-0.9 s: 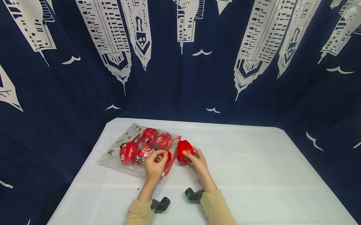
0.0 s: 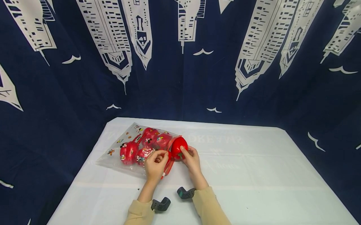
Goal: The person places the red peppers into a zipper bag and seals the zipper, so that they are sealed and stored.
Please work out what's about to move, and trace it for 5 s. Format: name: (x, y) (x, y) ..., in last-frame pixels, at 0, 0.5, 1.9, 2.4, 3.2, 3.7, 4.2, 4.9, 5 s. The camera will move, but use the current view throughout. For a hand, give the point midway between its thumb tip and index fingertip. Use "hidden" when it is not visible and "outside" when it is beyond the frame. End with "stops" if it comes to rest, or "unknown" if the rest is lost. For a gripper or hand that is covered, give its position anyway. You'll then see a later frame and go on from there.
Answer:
red bell pepper: (179, 148) (178, 147) (174, 145) (171, 144) (166, 143) stops
right hand: (188, 146) (187, 146) (182, 147) (179, 147) (175, 148) (176, 148) (182, 143) (185, 136) (184, 135)

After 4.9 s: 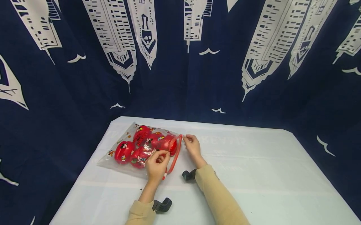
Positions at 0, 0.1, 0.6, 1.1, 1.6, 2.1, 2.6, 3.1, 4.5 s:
red bell pepper: (169, 145) (169, 145) (169, 145) (170, 145) (176, 143) (184, 148) (194, 154) (203, 162) (204, 163)
clear printed zipper bag of red peppers: (143, 149) (143, 149) (144, 148) (146, 147) (155, 143) (165, 142) (178, 145) (187, 149) (189, 149)
right hand: (189, 137) (188, 136) (184, 134) (186, 135) (196, 136) (205, 143) (217, 154) (226, 165) (224, 166)

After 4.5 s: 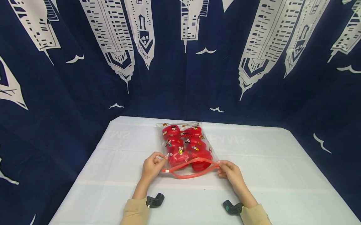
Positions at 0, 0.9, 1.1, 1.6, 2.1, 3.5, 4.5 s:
red bell pepper: (201, 161) (204, 149) (204, 148) (205, 152) stops
right hand: (222, 164) (222, 150) (223, 151) (223, 154) (224, 158) (223, 150) (176, 160)

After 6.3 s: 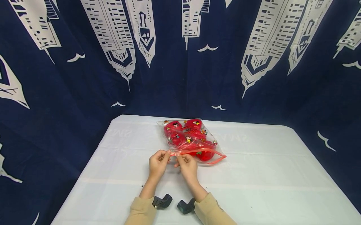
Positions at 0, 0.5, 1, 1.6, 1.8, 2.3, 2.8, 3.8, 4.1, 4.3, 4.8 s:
red bell pepper: (205, 151) (205, 147) (203, 139) (200, 137) (199, 137) (199, 137) (199, 136) (197, 137) (198, 138) (198, 140) (198, 145)
clear printed zipper bag of red peppers: (190, 139) (189, 137) (185, 133) (184, 133) (182, 132) (182, 133) (183, 132) (181, 132) (181, 133) (181, 133) (181, 137)
left hand: (174, 154) (170, 152) (162, 150) (158, 149) (156, 149) (156, 148) (155, 148) (154, 147) (154, 148) (154, 148) (153, 153)
right hand: (181, 156) (185, 154) (197, 149) (208, 146) (211, 146) (214, 145) (215, 144) (214, 145) (215, 146) (215, 148) (215, 155)

